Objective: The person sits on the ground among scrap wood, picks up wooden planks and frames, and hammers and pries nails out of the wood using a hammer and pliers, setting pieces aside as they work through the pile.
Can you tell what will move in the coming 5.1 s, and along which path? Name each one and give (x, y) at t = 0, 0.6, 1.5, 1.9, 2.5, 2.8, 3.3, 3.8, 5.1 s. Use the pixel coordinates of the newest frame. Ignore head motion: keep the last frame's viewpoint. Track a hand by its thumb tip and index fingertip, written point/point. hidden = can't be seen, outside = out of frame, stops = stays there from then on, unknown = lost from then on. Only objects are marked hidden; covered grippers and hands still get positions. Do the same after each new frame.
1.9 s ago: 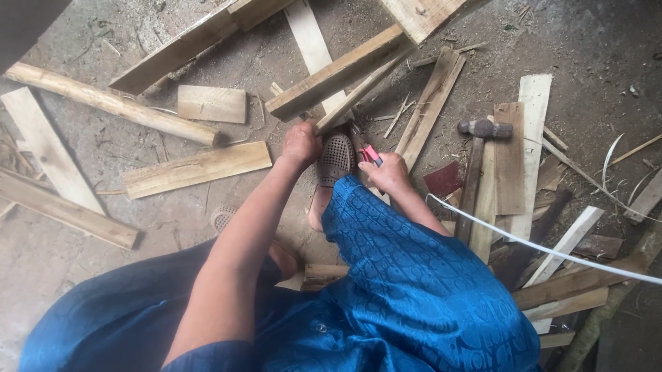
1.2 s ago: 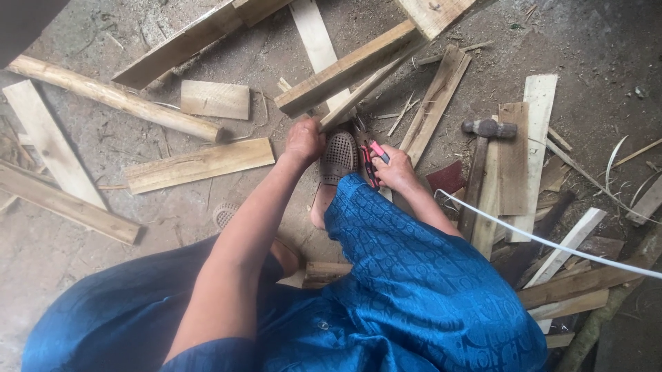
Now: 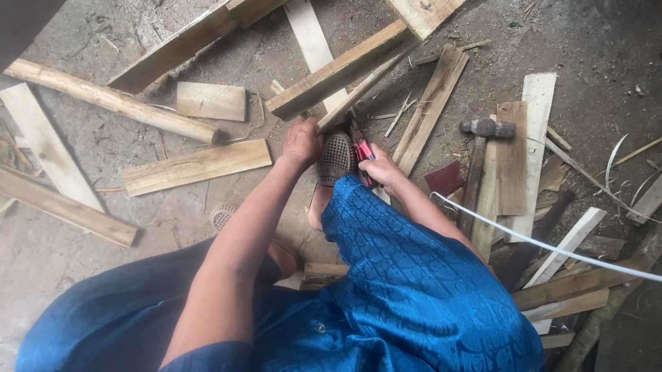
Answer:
red-handled pliers: (361, 146) (367, 144) (377, 136) (377, 137) (379, 134) (375, 123) (369, 142) (366, 150) (362, 152)
right hand: (362, 168)/(361, 155) (365, 146)/(364, 144) (375, 141)/(375, 142) (374, 139)/(375, 137) (375, 140)/(373, 131) (379, 131)/(374, 128) (369, 150)/(368, 144) (364, 154)/(364, 155) (359, 150)/(357, 157)

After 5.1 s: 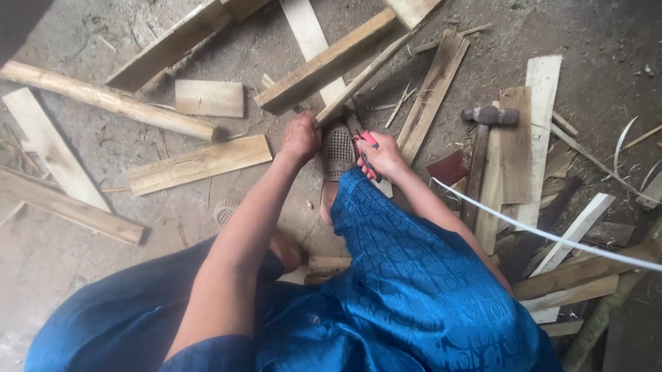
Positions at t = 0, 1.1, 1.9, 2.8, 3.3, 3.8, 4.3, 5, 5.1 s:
red-handled pliers: (362, 142) (360, 138) (386, 131) (390, 142) stops
thin wooden plank: (362, 77) (352, 74) (350, 71) (375, 68) (380, 76) (385, 79) (382, 93) (381, 102) (381, 102)
nailed wooden frame: (328, 59) (297, 49) (304, 49) (304, 44) (308, 43) (311, 41) (317, 52) stops
right hand: (359, 139)/(358, 147) (357, 140)/(356, 145) (382, 135)/(384, 143) (370, 80)/(366, 74) (375, 88)/(372, 82) (378, 88)/(378, 87) (382, 100)/(381, 95) (382, 108)/(382, 104) (383, 107)/(381, 102)

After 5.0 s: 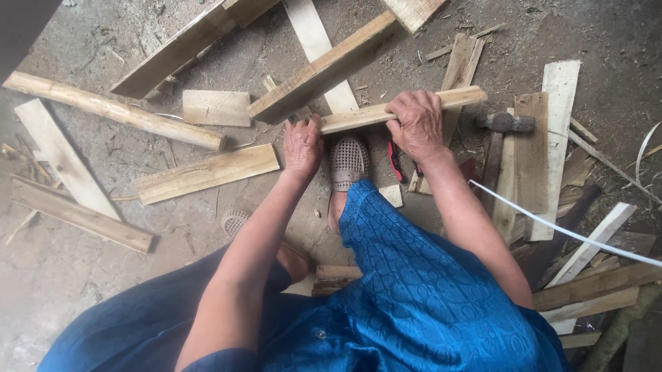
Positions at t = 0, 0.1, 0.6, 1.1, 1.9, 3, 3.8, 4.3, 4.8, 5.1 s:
thin wooden plank: (391, 112) (390, 111) (390, 111) (386, 112) (385, 113) (382, 112) (381, 110) (393, 130) (401, 162) (407, 177)
nailed wooden frame: (323, 67) (319, 65) (320, 68) (322, 76) (323, 69) (334, 56) (325, 71) (323, 78) stops
left hand: (318, 140)/(318, 124) (318, 142)/(317, 126) (321, 143)/(319, 133) (320, 141)/(313, 134) (321, 145)/(314, 136) (326, 135)/(315, 122) (325, 139)/(315, 129) (342, 164)/(323, 155) (356, 174)/(337, 163) (372, 186)/(355, 169)
right hand: (392, 118)/(391, 113) (392, 117)/(391, 111) (396, 118)/(385, 108) (390, 117)/(383, 115) (392, 117)/(379, 111) (390, 114)/(381, 111) (391, 113)/(381, 111) (406, 134)/(388, 123) (407, 163)/(397, 154) (409, 170)/(414, 166)

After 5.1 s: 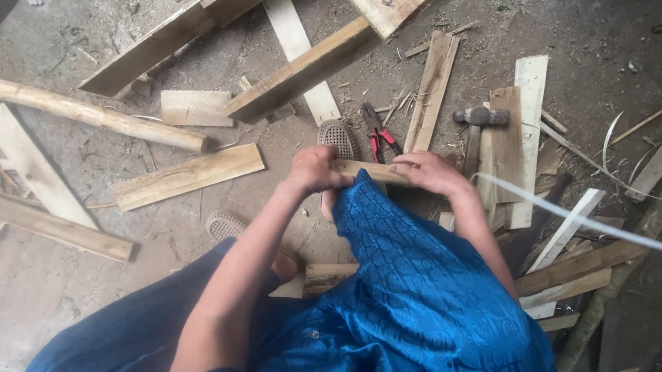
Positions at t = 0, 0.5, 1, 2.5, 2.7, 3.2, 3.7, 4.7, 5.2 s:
red-handled pliers: (379, 133) (378, 132) (373, 138) (357, 130) (357, 129) (357, 132) (347, 138) (351, 128) (348, 129)
thin wooden plank: (389, 174) (394, 184) (393, 187) stops
left hand: (355, 184)/(337, 168) (357, 163)/(353, 166) (367, 126)/(363, 136) (341, 157)/(324, 130) stops
right hand: (391, 167)/(395, 163) (394, 146)/(399, 144) (384, 156)/(391, 159) (383, 145)/(393, 148) (382, 141)/(394, 145) (383, 139)/(383, 125) (369, 137)/(373, 139) (373, 133)/(386, 115) (371, 139)/(379, 118)

